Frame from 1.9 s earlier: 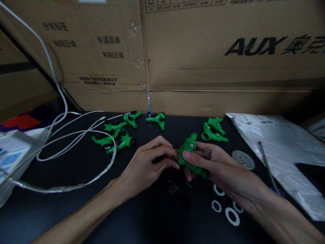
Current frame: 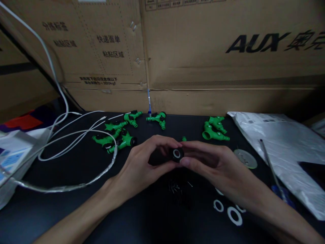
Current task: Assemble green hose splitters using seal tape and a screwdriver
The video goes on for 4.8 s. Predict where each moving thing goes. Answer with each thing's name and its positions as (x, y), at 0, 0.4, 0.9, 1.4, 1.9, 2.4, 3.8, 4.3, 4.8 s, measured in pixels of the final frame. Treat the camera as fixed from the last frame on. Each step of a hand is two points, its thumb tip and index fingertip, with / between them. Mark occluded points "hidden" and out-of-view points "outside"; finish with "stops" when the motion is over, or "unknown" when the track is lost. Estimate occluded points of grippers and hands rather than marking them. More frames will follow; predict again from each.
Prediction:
black threaded cap: (177, 154) (181, 153) (180, 152) (173, 144) (173, 150) (173, 149) (178, 157) (174, 147) (177, 155)
round green pin badge: (245, 159) (245, 159) (245, 159) (245, 159) (246, 150) (205, 143) (204, 155) (211, 148) (204, 154)
small white washer: (177, 154) (181, 153) (180, 153) (173, 143) (173, 150) (173, 149) (178, 156) stops
left hand: (178, 164)/(177, 149) (177, 162)/(182, 158) (178, 164)/(173, 151) (174, 152)/(177, 136) (179, 161)/(175, 146) (176, 159)/(178, 143) (180, 166)/(182, 146) (178, 160)/(175, 142) (181, 164)/(181, 149)
right hand: (178, 159)/(172, 151) (176, 163)/(178, 152) (180, 158)/(175, 150) (240, 141)/(247, 146) (232, 145)/(243, 144) (187, 146)/(192, 150) (186, 159)/(194, 175) (189, 155)/(204, 171) (183, 159)/(187, 170)

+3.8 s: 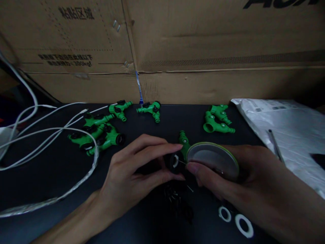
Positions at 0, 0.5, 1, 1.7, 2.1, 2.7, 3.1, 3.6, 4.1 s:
black threaded cap: (175, 162) (170, 149) (174, 158) (176, 167) (176, 165) (179, 159) (178, 157) (176, 151) (174, 147)
round green pin badge: (213, 162) (225, 154) (213, 161) (214, 176) (215, 170) (220, 176) (218, 180) (215, 174) (213, 153)
left hand: (178, 173)/(180, 148) (175, 165)/(171, 142) (179, 170)/(180, 151) (176, 173)/(181, 162) (174, 170)/(185, 156) (175, 170)/(192, 145) (176, 168)/(180, 151) (174, 163)/(178, 145) (171, 159)/(177, 141)
right hand: (187, 167)/(198, 189) (191, 163)/(211, 183) (182, 167)/(188, 180) (193, 172)/(198, 190) (193, 171)/(199, 185) (203, 168)/(200, 178) (202, 171)/(199, 182) (200, 173)/(188, 164) (196, 163)/(200, 165)

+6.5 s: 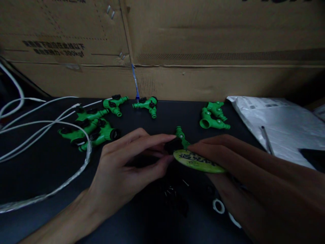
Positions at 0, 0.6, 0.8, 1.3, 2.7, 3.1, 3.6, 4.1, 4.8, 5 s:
black threaded cap: (174, 146) (172, 145) (172, 145) (171, 144) hidden hidden (176, 163) (170, 152) (164, 148) (167, 150)
round green pin badge: (199, 162) (194, 161) (194, 162) (192, 163) (198, 148) (196, 153) (203, 153) (204, 142) (211, 158) (210, 162)
small white washer: hidden hidden hidden hidden hidden hidden (176, 163) (171, 152) (164, 148) (167, 150)
left hand: (166, 157)/(176, 140) (163, 154)/(174, 137) (163, 156)/(174, 140) (162, 156)/(173, 138) (178, 162)/(180, 161) (179, 172)/(178, 165) (178, 174)/(180, 153) (165, 157)/(173, 141) (158, 149)/(168, 140) (159, 151)/(169, 143)
right hand: (210, 163)/(194, 173) (203, 168)/(199, 184) (201, 168)/(196, 185) (203, 168)/(192, 185) (182, 170)/(173, 156) (187, 177)/(182, 170) (193, 179)/(182, 162) (191, 159)/(184, 151) (191, 163)/(188, 164) (196, 167)/(192, 172)

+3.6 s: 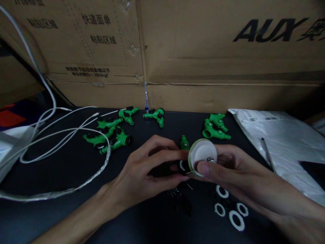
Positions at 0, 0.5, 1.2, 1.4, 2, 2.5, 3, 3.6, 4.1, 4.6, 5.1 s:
black threaded cap: (182, 165) (178, 157) (173, 153) (176, 155) (178, 156) hidden hidden hidden (174, 152) (180, 157) (210, 164)
round green pin badge: (203, 157) (204, 150) (209, 162) (208, 165) (205, 166) (202, 169) (200, 169) (193, 174) (222, 145) (201, 152) (198, 154)
small white washer: (182, 165) (179, 157) (173, 153) (176, 155) hidden hidden hidden hidden hidden (181, 157) (196, 168)
left hand: (184, 175)/(186, 158) (173, 160)/(180, 148) (168, 154)/(177, 147) (168, 155)/(177, 149) (170, 157)/(180, 149) (172, 159)/(183, 151) (174, 161)/(183, 152) (175, 162)/(182, 155) (171, 155)/(177, 145) (184, 169)/(179, 153) (176, 156)/(178, 159)
right hand: (195, 176)/(187, 163) (194, 162)/(188, 156) (194, 165)/(192, 165) (198, 168)/(195, 171) (199, 170)/(190, 163) (204, 173)/(191, 164) (212, 169)/(191, 163) (210, 178)/(183, 164) (201, 155)/(197, 150) (193, 160)/(186, 154) (192, 162)/(186, 156)

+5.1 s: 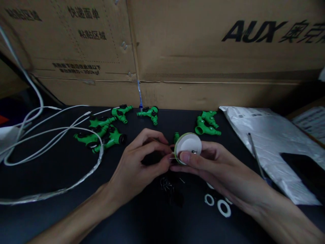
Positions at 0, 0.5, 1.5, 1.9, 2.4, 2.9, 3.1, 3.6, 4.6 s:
green Y-shaped hose splitter: (177, 138) (177, 138) (184, 150) (172, 134) (167, 130) (169, 134) (168, 135) (165, 143) (169, 141)
black threaded cap: (199, 158) (228, 163) hidden hidden hidden hidden hidden hidden hidden
round green pin badge: (188, 148) (252, 161) (260, 162) (235, 130) (202, 130) (210, 129) (210, 132) (209, 145) (200, 154)
small white washer: (187, 163) (199, 171) (203, 177) stops
white sealing washer: hidden hidden hidden (165, 133) (163, 132) (168, 137) (168, 136) (173, 145) hidden
left hand: (169, 152)/(170, 154) (199, 179)/(202, 177) (187, 162)/(172, 150) (173, 137)/(166, 131) (172, 142)/(166, 127) (175, 145)/(173, 128) (175, 146)/(173, 129) (171, 149)/(174, 133) (170, 148)/(180, 134)
right hand: (181, 156)/(176, 151) (248, 169)/(227, 163) (252, 174)/(241, 174) (215, 139)/(211, 143) (181, 137)/(184, 143) (187, 136)/(189, 141) (184, 140)/(194, 152) (190, 147)/(191, 155) (196, 158)/(187, 158)

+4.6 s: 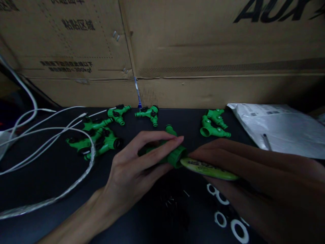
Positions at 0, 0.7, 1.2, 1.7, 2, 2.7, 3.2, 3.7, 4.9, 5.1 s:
green Y-shaped hose splitter: (168, 151) (166, 152) (162, 155) (160, 152) (165, 157) (181, 143) (222, 125) (230, 129) (217, 130) (203, 144)
round green pin badge: (209, 169) (200, 172) (194, 196) (227, 187) (213, 143) (216, 141) (259, 119) (267, 117) (258, 116) (239, 128)
white sealing washer: hidden hidden (173, 155) (167, 150) (171, 155) (174, 149) (181, 153) (219, 191) stops
left hand: (170, 157)/(182, 141) (169, 157)/(179, 141) (166, 157)/(176, 140) (166, 155)/(171, 137) (175, 167)/(173, 142) (174, 158)/(176, 153) (181, 161)/(181, 159) (223, 201)/(224, 183) (212, 168)/(198, 153) (195, 164)/(185, 130)
right hand: (204, 174)/(191, 175) (218, 170)/(199, 188) (202, 187)/(179, 170) (204, 166)/(191, 158) (192, 147)/(181, 134) (193, 148)/(189, 147) (230, 127)/(223, 131) (245, 122)/(233, 131) (240, 121)/(221, 123) (223, 136)/(207, 135)

